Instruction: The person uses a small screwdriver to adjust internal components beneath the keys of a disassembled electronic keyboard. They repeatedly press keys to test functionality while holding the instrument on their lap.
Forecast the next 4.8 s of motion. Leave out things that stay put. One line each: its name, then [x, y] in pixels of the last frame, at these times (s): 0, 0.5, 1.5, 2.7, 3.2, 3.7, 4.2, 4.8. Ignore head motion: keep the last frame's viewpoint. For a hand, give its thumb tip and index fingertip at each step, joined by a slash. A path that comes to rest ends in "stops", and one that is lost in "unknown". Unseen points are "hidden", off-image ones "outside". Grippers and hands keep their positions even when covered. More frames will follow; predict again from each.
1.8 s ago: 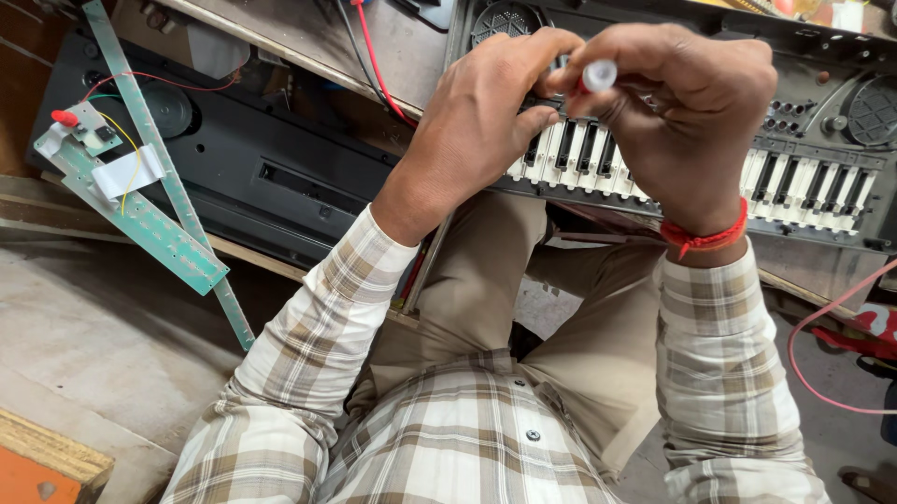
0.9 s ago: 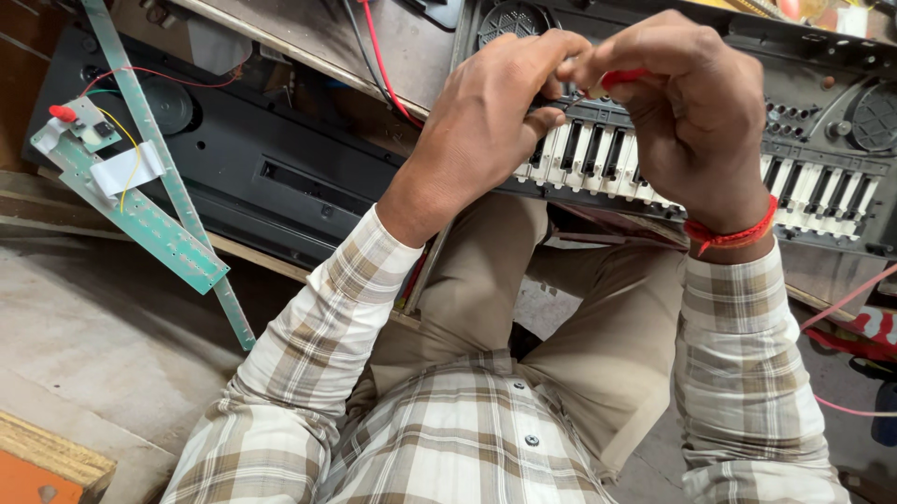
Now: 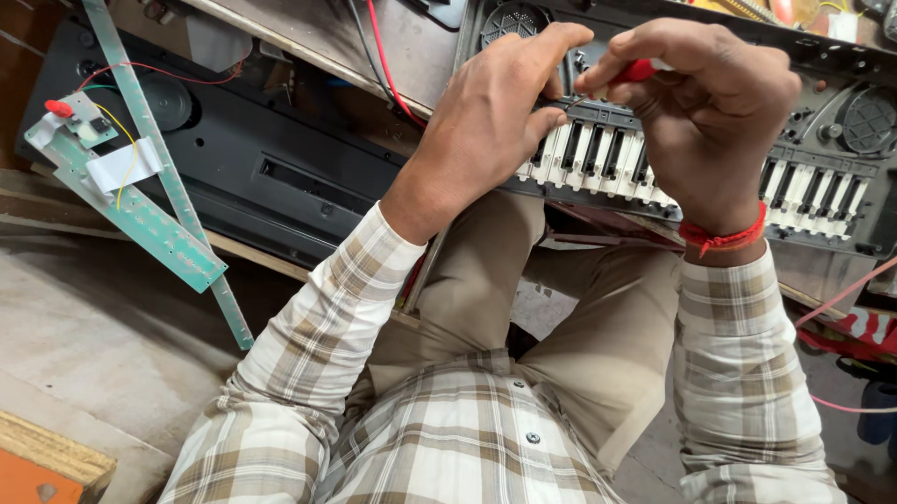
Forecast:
red screwdriver with white cap: [631, 71] [641, 54] [627, 75] [648, 60] [635, 72] [656, 67] [626, 73] [640, 72]
right hand: [638, 59]/[624, 51] [645, 56]/outside [605, 70]/[631, 39] [654, 55]/[694, 5] [627, 88]/[696, 48] [626, 74]/[712, 57] [602, 91]/[682, 64] [614, 89]/[704, 54]

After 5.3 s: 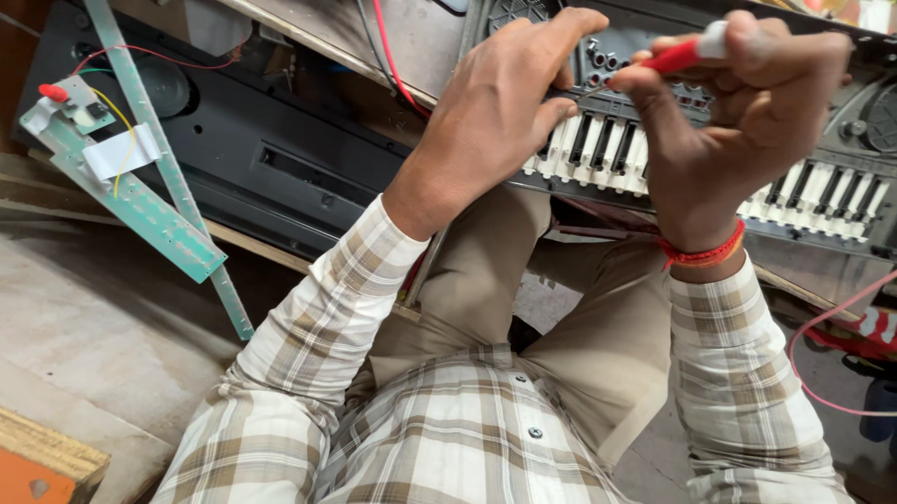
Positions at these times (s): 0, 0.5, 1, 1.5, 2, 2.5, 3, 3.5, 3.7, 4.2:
black electronic keyboard: [692, 106] [694, 102] [703, 97] [706, 96] [713, 104] [712, 120] stops
red screwdriver with white cap: [662, 60] [677, 41] [651, 49] [656, 36] [658, 57] [694, 43] [665, 46] [654, 48] [646, 68] [658, 48]
left hand: [582, 101]/[602, 17] [578, 100]/[600, 16] [582, 101]/[598, 37] [645, 67]/[651, 46] [643, 87]/[638, 63] [646, 60]/[689, 64] [621, 77]/[636, 95] [604, 77]/[643, 74] [594, 91]/[642, 66] [629, 80]/[664, 63]
right hand: [624, 68]/[729, 43] [621, 60]/[735, 31] [641, 70]/[717, 44] [697, 50]/[757, 38] [687, 64]/[731, 58] [692, 59]/[721, 53] [666, 78]/[703, 62] [653, 85]/[692, 68] [639, 107]/[677, 88] [643, 86]/[686, 62]

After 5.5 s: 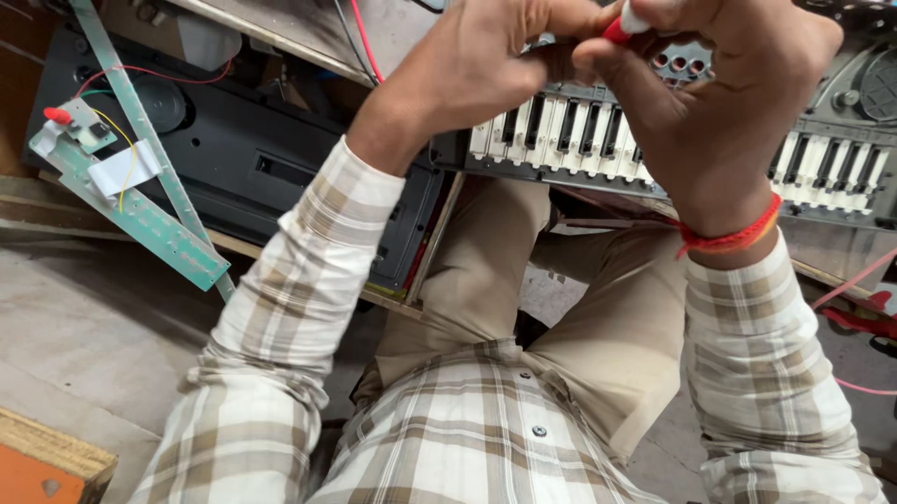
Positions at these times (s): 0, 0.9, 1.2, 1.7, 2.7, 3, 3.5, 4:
black electronic keyboard: [670, 87] [691, 86] [709, 79] [708, 79] [726, 64] [730, 75] [745, 74] [720, 51]
red screwdriver with white cap: [617, 29] [730, 36] [723, 24] [795, 56] [772, 35] [756, 65] [726, 118] [830, 72]
left hand: [589, 60]/[623, 37] [563, 73]/[553, 64] [594, 124]/[591, 52] [609, 191]/[650, 84] [614, 106]/[650, 74] [618, 108]/[656, 69] [649, 90]/[680, 58] [666, 145]/[686, 127]
right hand: [611, 63]/[649, 40] [763, 11]/[836, 11] outside [868, 28]/outside [820, 15]/[830, 28] [832, 54]/[878, 58] [746, 110]/[732, 103] [863, 82]/[844, 96]

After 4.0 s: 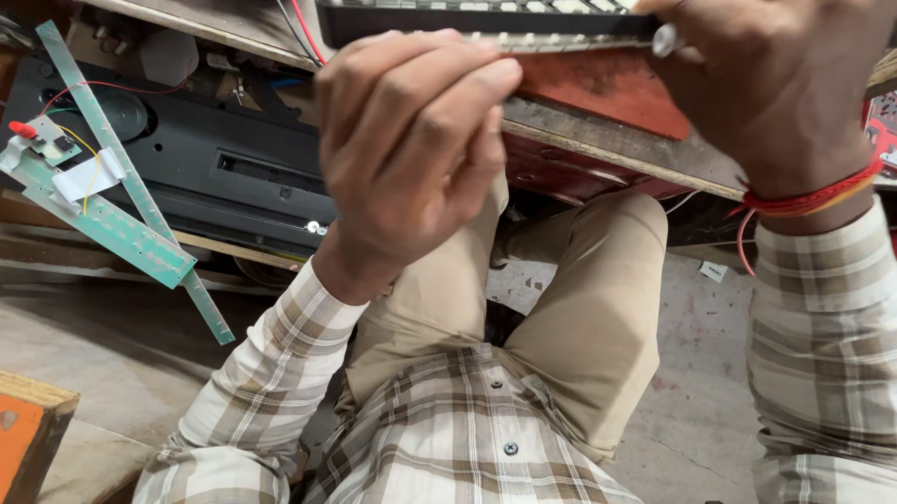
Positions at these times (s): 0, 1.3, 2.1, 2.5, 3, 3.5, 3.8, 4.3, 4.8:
black electronic keyboard: [561, 20] [618, 7] hidden hidden outside outside outside outside [563, 16]
red screwdriver with white cap: [664, 41] hidden hidden hidden outside [622, 66] [619, 75] [617, 93] [632, 110]
left hand: [511, 92]/[517, 64] [401, 74]/[340, 14] [423, 82]/[368, 18] [462, 111]/[424, 49] [394, 122]/[429, 93] [345, 154]/[374, 135] [361, 139]/[377, 115] [350, 116]/[373, 95] [320, 117]/[355, 95]
right hand: [692, 46]/[680, 59] outside unknown

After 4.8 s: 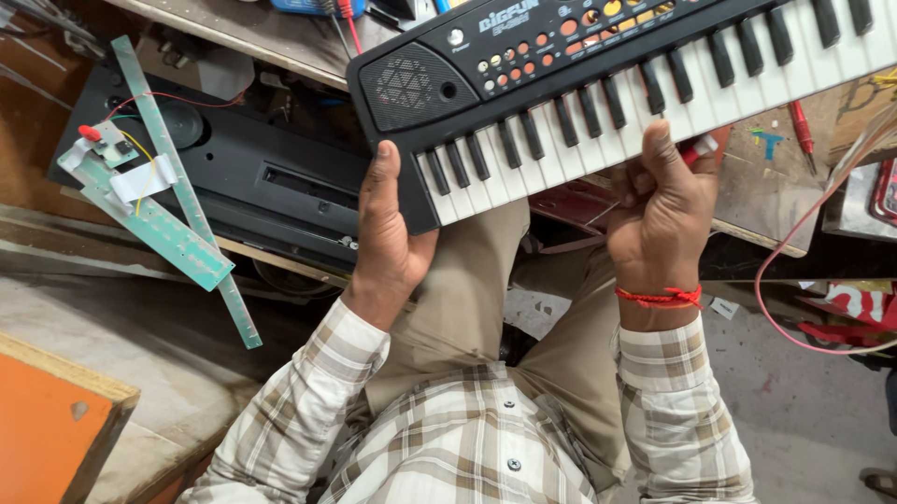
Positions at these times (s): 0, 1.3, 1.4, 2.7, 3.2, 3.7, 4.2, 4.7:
black electronic keyboard: [624, 73] [568, 114] [571, 117] [614, 120] [607, 113] [600, 116] stops
red screwdriver with white cap: [680, 161] [757, 198] [750, 214] [759, 239] [604, 217] [588, 218] [584, 215] [578, 235]
left hand: [384, 148]/[416, 130] [342, 156]/[373, 130] [352, 145]/[379, 130] [401, 103]/[431, 104] [390, 103]/[420, 113] [389, 110]/[418, 120] [381, 106]/[417, 116] [389, 117]/[418, 124]
right hand: [665, 125]/[703, 88] [826, 150]/[762, 147] [804, 153]/[757, 157] [709, 204]/[709, 229] [560, 188]/[578, 165] [537, 194]/[567, 159] [534, 197]/[566, 156] [547, 197]/[559, 169]

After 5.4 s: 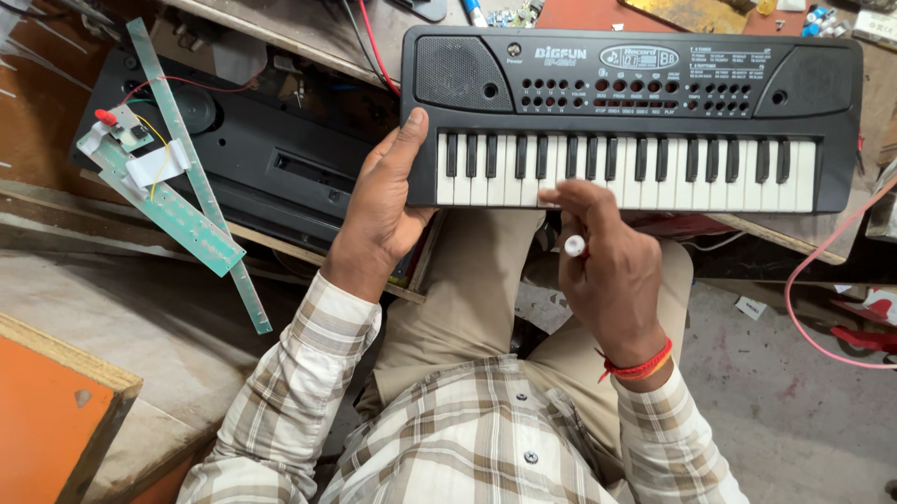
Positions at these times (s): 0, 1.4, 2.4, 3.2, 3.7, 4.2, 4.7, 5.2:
black electronic keyboard: [631, 122] [625, 124] [624, 125] [621, 131] stops
red screwdriver with white cap: [576, 248] [504, 251] [482, 262] [675, 247] [738, 262] [733, 240] [720, 233] [705, 232]
right hand: [577, 217]/[566, 187] [511, 234]/[492, 177] [487, 239]/[465, 186] [656, 214]/[667, 175] [709, 214]/[726, 203] [676, 219]/[698, 200] [681, 218]/[690, 199] [672, 223]/[697, 169]

